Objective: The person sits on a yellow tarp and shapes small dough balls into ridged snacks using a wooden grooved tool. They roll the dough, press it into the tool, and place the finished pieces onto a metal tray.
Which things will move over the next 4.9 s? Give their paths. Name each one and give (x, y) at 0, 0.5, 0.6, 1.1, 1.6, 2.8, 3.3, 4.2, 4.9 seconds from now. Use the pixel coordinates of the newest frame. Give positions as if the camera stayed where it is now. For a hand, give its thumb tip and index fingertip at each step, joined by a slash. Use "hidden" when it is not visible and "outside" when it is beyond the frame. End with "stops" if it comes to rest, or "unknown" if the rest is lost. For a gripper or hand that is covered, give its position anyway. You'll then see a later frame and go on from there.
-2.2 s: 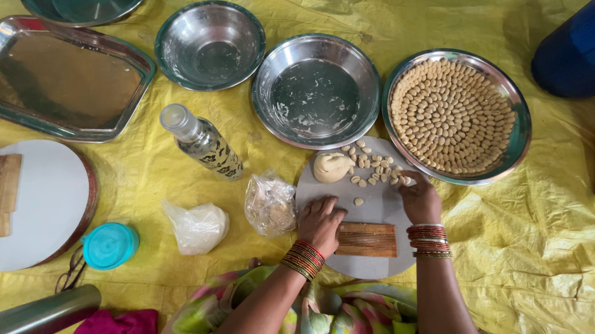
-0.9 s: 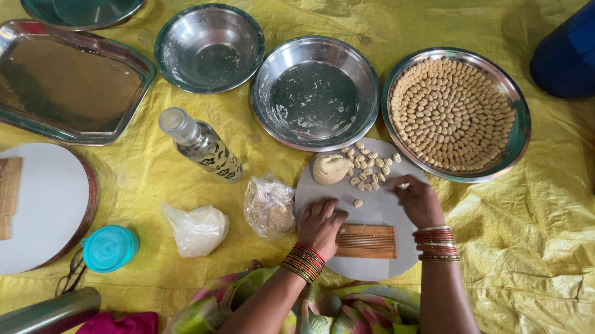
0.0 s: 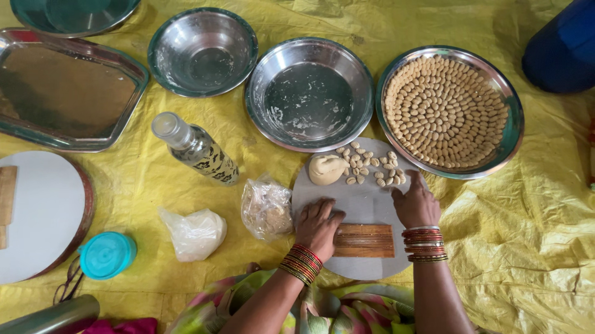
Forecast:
large lump of dough: (326, 169) (326, 169) (326, 169) (326, 169) (326, 169) (326, 169) (326, 169) (321, 174) (299, 229)
small ridged dough piece: (390, 187) (378, 190) (363, 195) (351, 206) (359, 198) hidden hidden hidden hidden
left hand: (335, 230)/(341, 217) (340, 217)/(341, 202) (343, 211)/(340, 196) (344, 209)/(343, 205) (332, 197)/(336, 205) (336, 195)/(339, 199) (337, 201)/(338, 201) (308, 194)/(309, 179) (296, 202)/(304, 195)
right hand: (393, 190)/(409, 173) (379, 194)/(377, 171) (366, 199)/(364, 179) (343, 214)/(348, 194) (366, 196)/(356, 188) (401, 174)/(390, 170) (421, 175)/(416, 167) (326, 188)/(326, 156) (306, 247)/(308, 225)

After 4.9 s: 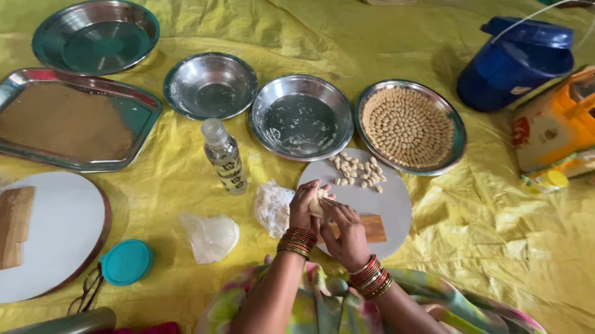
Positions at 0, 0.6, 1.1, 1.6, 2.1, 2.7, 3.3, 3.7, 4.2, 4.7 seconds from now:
large lump of dough: (319, 202) (380, 265) (395, 265) (374, 254) (377, 234) (374, 238) (378, 237) (375, 240) (375, 245) (391, 253)
left hand: (314, 182)/(317, 180) (403, 265)/(381, 259) (375, 234)/(399, 215) (361, 226)/(386, 217) (364, 215)/(382, 218) (375, 215)/(356, 197) (380, 222)/(374, 208) (373, 224)/(371, 215) (372, 227)/(372, 227) (392, 229)/(399, 224)
right hand: (325, 219)/(326, 200) (393, 249)/(367, 237) (411, 247)/(392, 243) (375, 230)/(372, 228) (384, 212)/(368, 210) (376, 203)/(374, 219) (378, 198)/(381, 214) (373, 198)/(378, 213) (374, 198)/(379, 210) (419, 182)/(418, 205)

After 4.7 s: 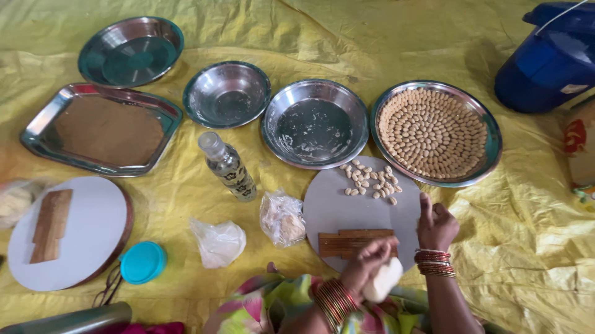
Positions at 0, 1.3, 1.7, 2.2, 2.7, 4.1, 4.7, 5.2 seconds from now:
large lump of dough: (383, 278) hidden (389, 288) (367, 257) (340, 248) (321, 220) hidden hidden
crinkled clear plastic bag of dough: (283, 218) (283, 218) (283, 218) (289, 219) (289, 224) (288, 225) (286, 224) (296, 217)
left hand: (386, 251)/(395, 246) (413, 294)/(400, 239) (314, 238)/(303, 224) (278, 216)/(268, 218) (283, 212)/(285, 219) (282, 198)/(284, 204) (286, 197)/(288, 201) (291, 223)/(288, 182)
right hand: (425, 198)/(425, 222) (392, 272)/(376, 243) (404, 259)/(395, 259) (384, 261)/(375, 243) (357, 230)/(326, 223) (317, 222)/(325, 213) (291, 220)/(289, 216) (348, 229)/(344, 225)

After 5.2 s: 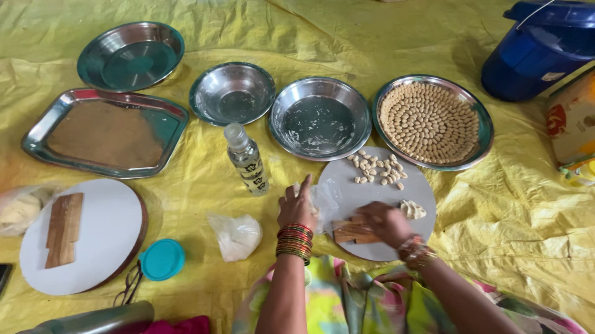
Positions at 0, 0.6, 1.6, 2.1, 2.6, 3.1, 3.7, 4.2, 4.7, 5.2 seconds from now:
small lump of dough: (413, 210) (413, 210) (401, 208) (375, 215) (366, 214) (364, 219) (378, 226) (389, 219) (380, 209) (361, 210)
crinkled clear plastic bag of dough: (316, 204) (305, 204) (297, 207) stops
left hand: (309, 211)/(306, 173) (321, 225)/(319, 203) (378, 206)/(365, 195) (384, 215)/(381, 199) (373, 207)/(373, 206) (360, 198)/(362, 210) (363, 197)/(357, 191) (373, 203)/(378, 203) (381, 209)/(384, 205) (362, 208)/(365, 202)
right hand: (363, 215)/(358, 211) (408, 216)/(424, 204) (402, 210)/(399, 197) (389, 214)/(386, 204) (394, 208)/(387, 199) (382, 227)/(377, 195) (378, 242)/(372, 199) (399, 218)/(387, 208) (388, 212)/(383, 195) (374, 224)/(379, 188)

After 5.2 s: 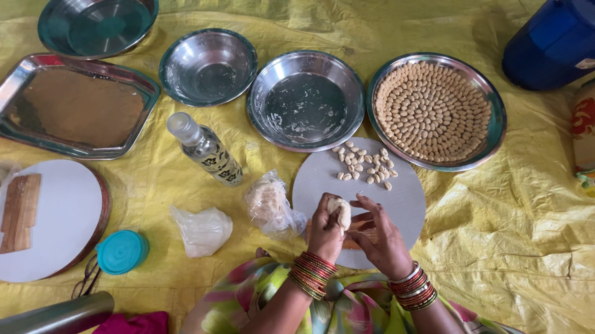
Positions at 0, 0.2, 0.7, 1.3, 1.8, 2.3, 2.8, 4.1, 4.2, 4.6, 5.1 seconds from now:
small lump of dough: (340, 213) (337, 212) (355, 225) (354, 223) (357, 224) (369, 224) (359, 213) (352, 215) (354, 216) (361, 210) (358, 217)
left hand: (341, 214)/(344, 207) (335, 205)/(346, 207) (347, 205)/(352, 235) (349, 207)/(343, 199) (361, 237)/(353, 216) (355, 225)/(360, 218) (352, 209)/(350, 220) (347, 215)/(353, 204) (347, 215)/(354, 206) (363, 224)/(361, 194) (352, 220)/(354, 211)
right hand: (351, 236)/(359, 196) (347, 242)/(359, 198) (351, 240)/(351, 203) (362, 231)/(360, 207) (364, 233)/(357, 207) (374, 216)/(369, 217) (352, 229)/(364, 194) (351, 233)/(358, 192) (356, 231)/(359, 196) (366, 220)/(369, 190) (361, 226)/(356, 206)

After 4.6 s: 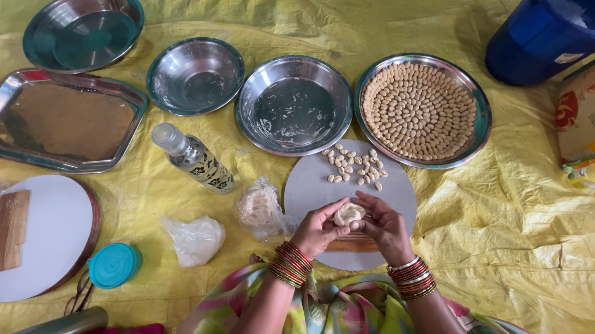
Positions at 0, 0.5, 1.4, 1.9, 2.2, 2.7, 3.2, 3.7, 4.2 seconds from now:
small lump of dough: (350, 214) (347, 222) (349, 215) (355, 211) (349, 218) (353, 212) (354, 218) (361, 226) (365, 226)
left hand: (351, 228)/(349, 199) (340, 225)/(342, 216) (342, 212)/(338, 202) (347, 214)/(346, 201) (339, 207)/(330, 185) (354, 223)/(351, 198) (357, 227)/(352, 214) (352, 235)/(360, 228) (356, 228)/(361, 223)
right hand: (354, 224)/(357, 194) (350, 231)/(345, 211) (354, 221)/(357, 197) (352, 229)/(353, 194) (344, 235)/(348, 205) (356, 228)/(352, 198) (359, 227)/(354, 210) (367, 215)/(358, 220) (370, 209)/(357, 219)

